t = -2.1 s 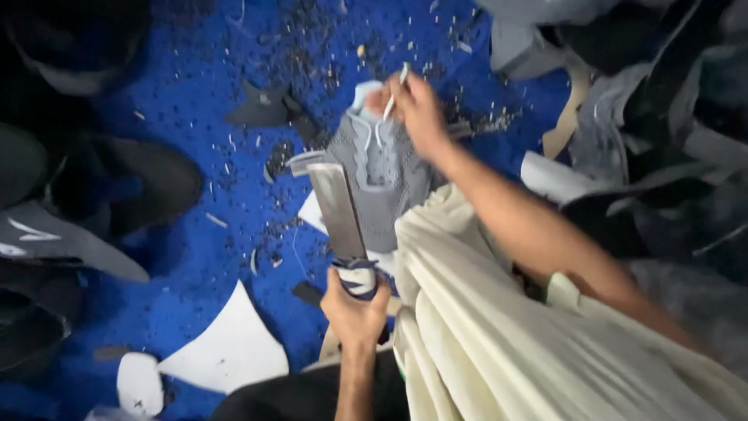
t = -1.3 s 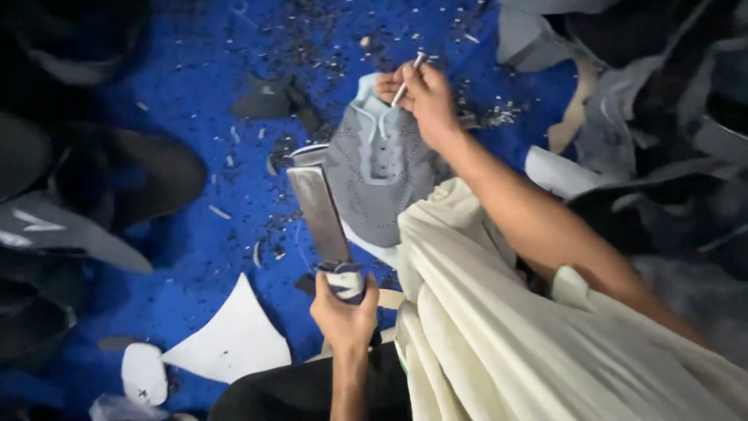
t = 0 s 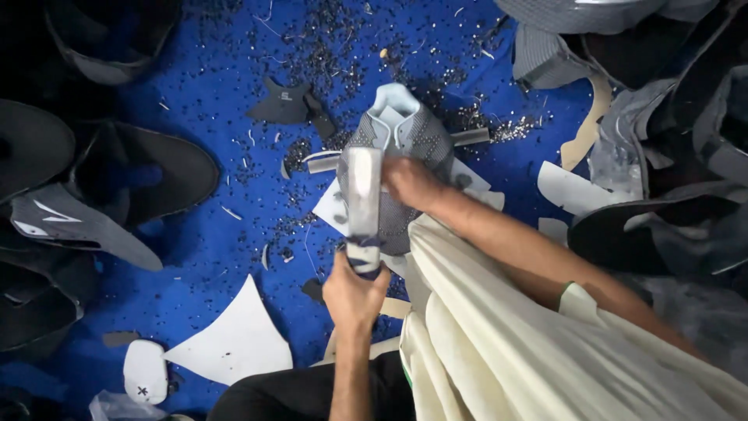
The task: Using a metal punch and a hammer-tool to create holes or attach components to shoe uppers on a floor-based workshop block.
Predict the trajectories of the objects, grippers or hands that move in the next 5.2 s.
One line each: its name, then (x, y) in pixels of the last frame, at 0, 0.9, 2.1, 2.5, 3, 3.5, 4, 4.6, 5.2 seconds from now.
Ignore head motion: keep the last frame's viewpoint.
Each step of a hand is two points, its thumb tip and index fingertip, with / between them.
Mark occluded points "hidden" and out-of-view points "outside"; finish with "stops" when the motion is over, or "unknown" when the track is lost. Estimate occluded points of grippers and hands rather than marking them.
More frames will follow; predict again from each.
flat metal hammer bar with wrapped handle: (363, 213) (273, 374) (359, 327) (373, 308) (373, 308) (373, 308) (373, 308) (354, 286) (335, 261)
thin metal punch: hidden (381, 113) (473, 94) (469, 104) hidden hidden hidden (428, 117) (402, 145)
gray shoe upper with pale blue lining: (397, 170) (397, 170) (397, 170) (394, 118) hidden hidden hidden hidden hidden
gray shoe upper with white logo: (547, 61) (547, 61) (547, 61) (547, 61) (323, 163) (379, 65) (400, 156) stops
left hand: (380, 268)/(352, 260) (366, 307)/(336, 309) (347, 342)/(318, 320) (348, 121)/(324, 106) (316, 240)/(303, 211) (338, 82)/(335, 63) (367, 195)/(389, 168) (394, 269)/(387, 238) (378, 337)/(323, 287)
right hand: (366, 173)/(352, 164) (373, 111)/(369, 117) (462, 107)/(453, 95) (461, 105)/(455, 96) (413, 239)/(401, 234) (398, 82)/(418, 83) (452, 156)/(407, 129) (420, 134)/(413, 130) (397, 154)/(398, 155)

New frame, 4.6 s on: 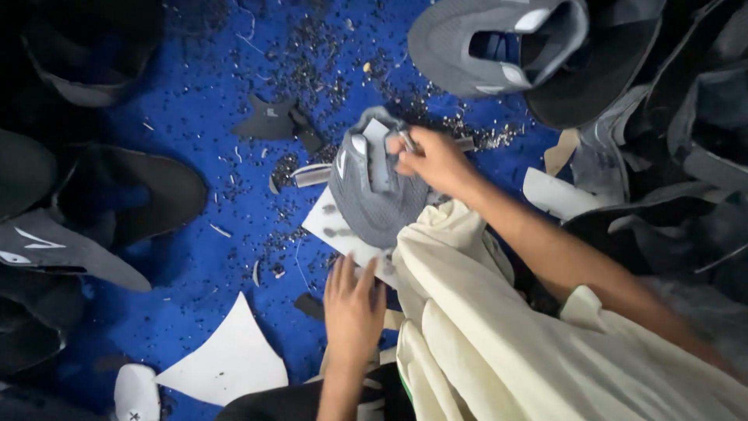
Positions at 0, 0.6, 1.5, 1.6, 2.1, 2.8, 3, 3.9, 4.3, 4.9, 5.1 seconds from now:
flat metal hammer bar with wrapped handle: (345, 311) (323, 288) (324, 349) (376, 219) (371, 234) (361, 234) (313, 245) (256, 301) (341, 251) (347, 235) (201, 322)
thin metal punch: (408, 141) (384, 169) (386, 170) (386, 171) (386, 173) (399, 118) (394, 124) (360, 161) (365, 171) (365, 169) (365, 144)
left hand: (383, 291)/(375, 261) (370, 363)/(312, 315) (387, 283)/(365, 274) (398, 270)/(369, 255) (390, 269)/(362, 252) (391, 281)/(368, 273) (375, 296)/(343, 290) (346, 336)/(310, 339) (373, 294)/(349, 287) (376, 281)/(353, 278) (359, 307)/(317, 306)
right hand: (401, 157)/(394, 154) (381, 178)/(382, 179) (382, 167)/(379, 173) (385, 169)/(374, 169) (384, 169)/(377, 170) (390, 124)/(386, 128) (391, 112)/(384, 122) (353, 166)/(349, 170) (357, 175)/(350, 177) (367, 174)/(355, 167) (356, 138)/(355, 145)

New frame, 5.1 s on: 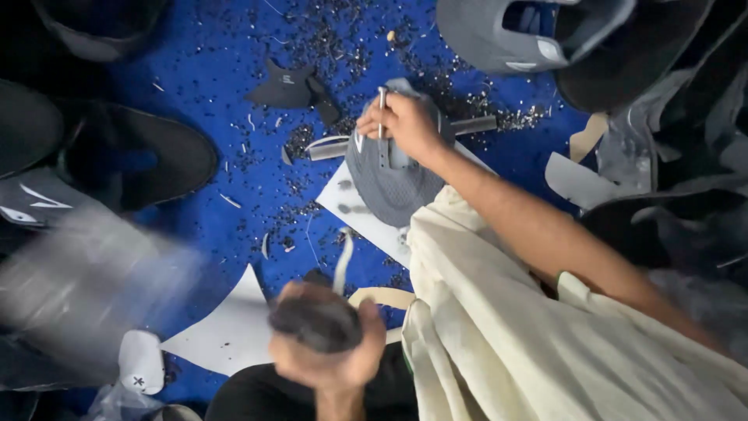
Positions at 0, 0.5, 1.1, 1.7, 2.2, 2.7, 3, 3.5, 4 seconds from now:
flat metal hammer bar with wrapped handle: (205, 298) (218, 254) (241, 240) (354, 305) (374, 308) (374, 308) (374, 308) (374, 308) hidden
thin metal punch: (381, 113) (382, 102) (380, 95) (472, 83) (543, 62) (449, 134) hidden hidden hidden
gray shoe upper with white logo: (394, 160) (394, 160) (394, 160) (394, 160) (407, 116) hidden hidden hidden hidden
gray shoe upper with white logo: (532, 26) (532, 26) (532, 26) (532, 26) (536, 4) (385, 202) (412, 193) (402, 139) (391, 158)
left hand: (369, 288)/(325, 284) (366, 281)/(327, 281) (365, 288)/(322, 280) (367, 349)/(339, 329) (357, 91)/(347, 86) (331, 199)/(243, 164) (354, 182)/(348, 186) (350, 165)/(364, 148) (404, 263)/(405, 218)
right hand: (371, 107)/(370, 114) (374, 94)/(369, 102) (374, 86)/(373, 95) (482, 68)/(466, 73) (529, 62)/(542, 31) (432, 150)/(416, 141) (448, 208)/(419, 149) (442, 104)/(412, 91) (444, 189)/(417, 159)

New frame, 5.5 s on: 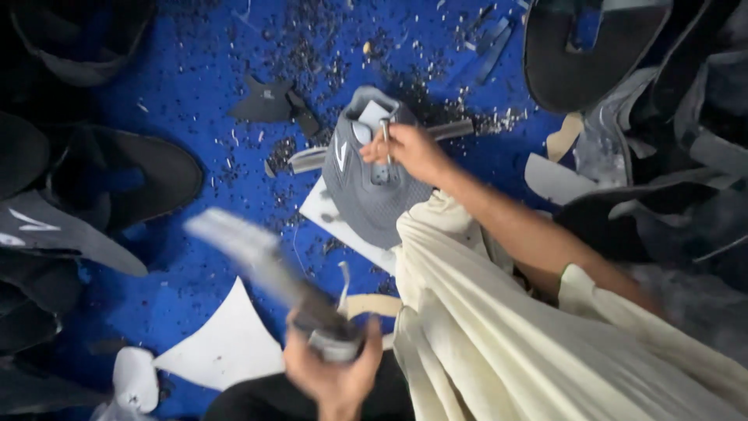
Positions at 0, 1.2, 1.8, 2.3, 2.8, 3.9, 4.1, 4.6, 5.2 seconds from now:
flat metal hammer bar with wrapped handle: (278, 281) (186, 327) (232, 386) (317, 237) (308, 396) (282, 400) (356, 210) (325, 281) (300, 259)
thin metal punch: (387, 143) (385, 122) (392, 114) (399, 89) (363, 161) (372, 139) (368, 140) (360, 142) (366, 122)
left hand: (376, 320)/(331, 312) (365, 304)/(325, 303) (368, 328)/(336, 328) (368, 282)/(342, 282) (338, 355)/(330, 333) (347, 340)/(291, 338) (374, 264)/(345, 253) (373, 265)/(345, 254) (362, 299)/(335, 300)
right hand: (378, 141)/(378, 147) (376, 120)/(371, 123) (387, 105)/(382, 112) (388, 87)/(383, 94) (360, 167)/(358, 172) (365, 131)/(360, 137) (368, 159)/(353, 157) (362, 148)/(350, 144) (357, 132)/(352, 132)

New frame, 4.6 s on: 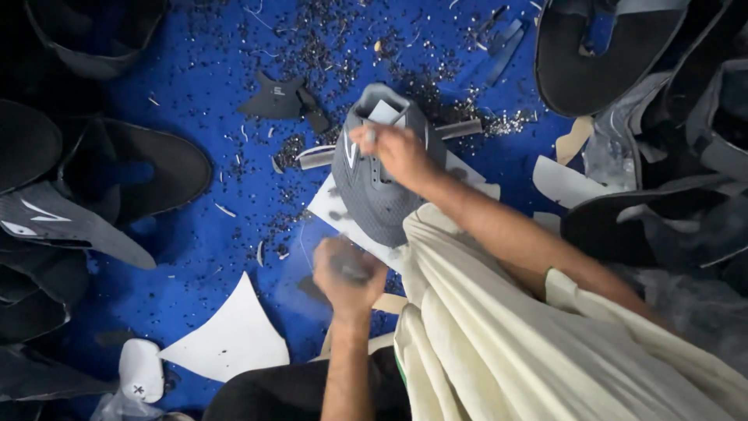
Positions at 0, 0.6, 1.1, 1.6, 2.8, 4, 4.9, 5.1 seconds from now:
flat metal hammer bar with wrapped handle: (333, 271) (309, 247) (299, 372) (310, 255) (365, 303) (365, 303) (361, 290) (362, 301)
thin metal punch: (372, 137) (378, 118) (372, 136) (386, 106) (518, 101) hidden (404, 128) (395, 155)
gray shoe upper with white logo: (386, 167) (386, 167) (386, 167) (386, 167) (387, 130) hidden hidden hidden
gray shoe upper with black lining: (605, 44) (605, 44) (605, 44) (605, 44) (605, 44) (380, 70) (385, 163) (385, 163)
left hand: (381, 257)/(353, 245) (369, 289)/(343, 289) (342, 329)/(332, 306) (371, 297)/(344, 295) (356, 129)/(333, 117) (323, 101)/(340, 56) (376, 312)/(357, 275) (381, 350)/(337, 306)
right hand: (374, 143)/(361, 138) (368, 127)/(364, 127) (372, 145)/(368, 146) (374, 105)/(374, 108) (497, 107)/(491, 100) (405, 51)/(389, 19) (397, 145)/(393, 141) (389, 159)/(386, 160)

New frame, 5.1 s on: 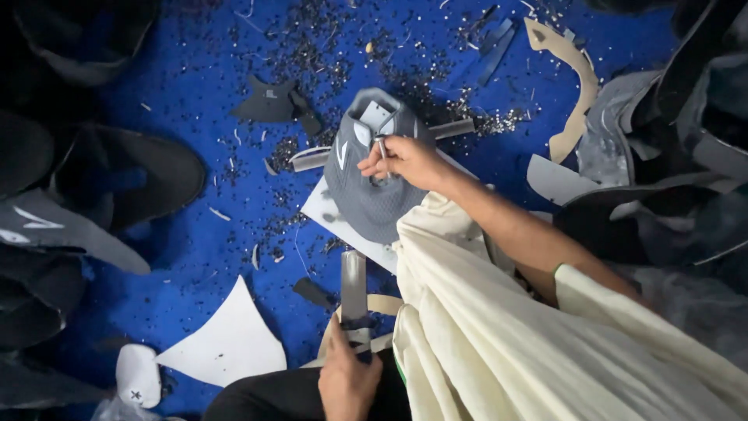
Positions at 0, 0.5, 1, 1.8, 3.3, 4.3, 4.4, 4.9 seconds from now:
flat metal hammer bar with wrapped handle: (354, 306) (257, 419) (299, 246) (238, 274) (366, 201) (293, 241) (270, 383) (234, 384)
thin metal punch: (383, 158) (381, 168) (384, 125) (386, 130) hidden (368, 134) (366, 133) (365, 127)
left hand: (376, 354)/(330, 311) (358, 359)/(291, 316) (360, 298)/(336, 289) (366, 289)/(335, 287) (391, 254)/(363, 237) (368, 286)/(333, 286) (360, 305)/(307, 294) (358, 314)/(323, 322)
right hand: (377, 162)/(374, 163) (387, 170)/(369, 170) (378, 127)/(373, 132) (380, 131)/(374, 135) (390, 122)/(374, 120) (361, 133)/(356, 137) (357, 132)/(354, 134) (358, 126)/(355, 131)

